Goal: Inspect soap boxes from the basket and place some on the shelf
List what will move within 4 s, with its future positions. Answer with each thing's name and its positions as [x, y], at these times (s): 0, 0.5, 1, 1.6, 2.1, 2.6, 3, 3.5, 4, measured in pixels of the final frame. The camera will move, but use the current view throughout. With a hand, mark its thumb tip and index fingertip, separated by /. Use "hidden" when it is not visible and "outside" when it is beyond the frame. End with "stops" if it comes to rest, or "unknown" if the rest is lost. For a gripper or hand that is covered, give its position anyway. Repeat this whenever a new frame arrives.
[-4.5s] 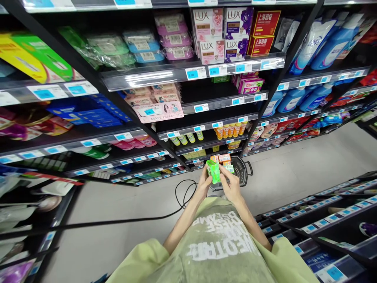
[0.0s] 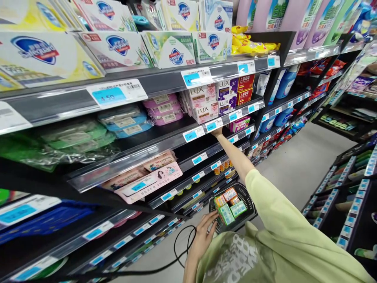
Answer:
green soap box: [226, 214] [226, 214] [226, 214] [226, 214] [226, 214] [226, 214] [217, 212] [213, 216] [199, 223]
left hand: [215, 222]/[221, 214] [212, 220]/[218, 213] [213, 228]/[218, 220] [221, 232]/[226, 225] [219, 234]/[224, 227] [210, 234]/[215, 225] [209, 234]/[214, 227] [208, 232]/[214, 223] [206, 229]/[201, 213]

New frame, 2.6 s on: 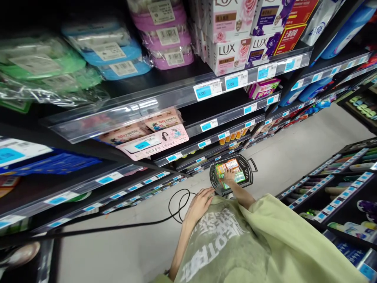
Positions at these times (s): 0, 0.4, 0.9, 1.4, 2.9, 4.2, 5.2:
green soap box: [224, 183] [220, 179] [217, 183] [206, 189] [266, 197] [304, 201] [302, 203]
left hand: [213, 197]/[217, 191] [212, 197]/[217, 191] [211, 195]/[216, 189] [209, 192]/[205, 178] [249, 200]/[232, 187] [264, 202]/[246, 183] [262, 204]/[245, 187]
right hand: [220, 179]/[227, 169] [220, 179]/[225, 173] [214, 180]/[218, 173] [210, 187]/[212, 178] unknown

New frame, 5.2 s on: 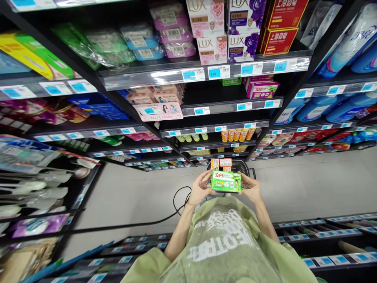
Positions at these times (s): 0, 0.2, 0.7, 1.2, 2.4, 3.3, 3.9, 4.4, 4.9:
green soap box: [226, 182] [225, 182] [224, 183] [222, 184] [210, 184] [213, 177] [223, 177] [222, 179] [220, 178]
left hand: [216, 190]/[211, 172] [215, 192]/[210, 171] [213, 194]/[208, 173] [211, 195]/[205, 175] [219, 195]/[216, 184] [219, 185]/[216, 172] [224, 184]/[217, 165] [218, 183]/[211, 173] [218, 186]/[217, 175]
right hand: [236, 194]/[240, 173] [236, 194]/[240, 174] [234, 196]/[238, 175] [232, 196]/[236, 176] [218, 198]/[222, 174] [224, 183]/[228, 168] [231, 174]/[221, 174] [230, 175]/[229, 171] [216, 183]/[225, 166]

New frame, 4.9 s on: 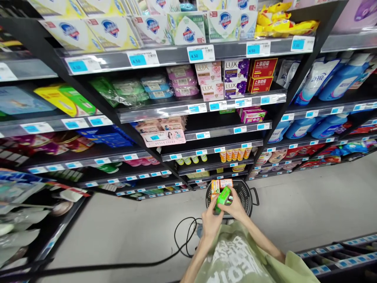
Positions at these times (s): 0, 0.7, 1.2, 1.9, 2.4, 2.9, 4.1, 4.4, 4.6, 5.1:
green soap box: [223, 199] [228, 124] [223, 116] [228, 112] stops
green soap box: hidden [226, 197] [226, 197] [226, 197] [226, 197] [224, 197] [238, 196] [239, 197] [238, 197] [233, 201]
left hand: [222, 209]/[219, 196] [212, 205]/[211, 198] [204, 205]/[206, 200] [216, 208]/[219, 202] [218, 212]/[221, 205] [210, 215]/[213, 208] [235, 208]/[227, 190] [234, 209]/[227, 189] [232, 209]/[224, 189] [224, 212]/[218, 192]
right hand: [219, 206]/[226, 186] [220, 128]/[237, 114] [220, 110]/[231, 108] [222, 135]/[225, 126] [225, 199]/[223, 185] [228, 202]/[223, 192] [241, 204]/[240, 191] [239, 208]/[239, 189] [239, 210]/[240, 190] [238, 216]/[238, 191]

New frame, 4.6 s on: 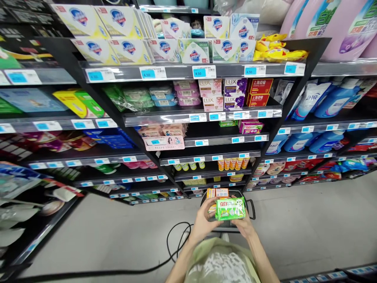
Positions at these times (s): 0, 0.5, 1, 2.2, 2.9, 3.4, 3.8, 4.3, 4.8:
green soap box: [230, 208] [225, 212] [223, 211] [219, 212] [221, 210] [222, 209] [221, 211] [219, 211] [218, 213]
left hand: [223, 220]/[217, 198] [215, 223]/[210, 201] [213, 222]/[207, 199] [210, 224]/[203, 202] [212, 223]/[204, 202] [212, 221]/[205, 203] [211, 221]/[204, 204] [208, 219]/[201, 201] [211, 214]/[205, 202]
right hand: [230, 222]/[234, 201] [229, 229]/[232, 202] [232, 227]/[231, 201] [229, 229]/[230, 203] [232, 222]/[232, 202] [234, 221]/[234, 203] [232, 226]/[234, 205] [229, 228]/[232, 204] [219, 222]/[223, 208]

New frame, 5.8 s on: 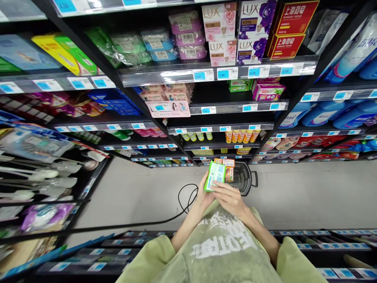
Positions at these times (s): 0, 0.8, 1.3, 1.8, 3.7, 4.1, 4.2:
green soap box: [215, 177] [214, 178] [217, 177] [230, 174] hidden hidden hidden
right hand: [216, 196]/[209, 194] [215, 198]/[206, 197] [225, 191]/[226, 183] [243, 175]/[245, 171] [254, 177]/[251, 176] unknown

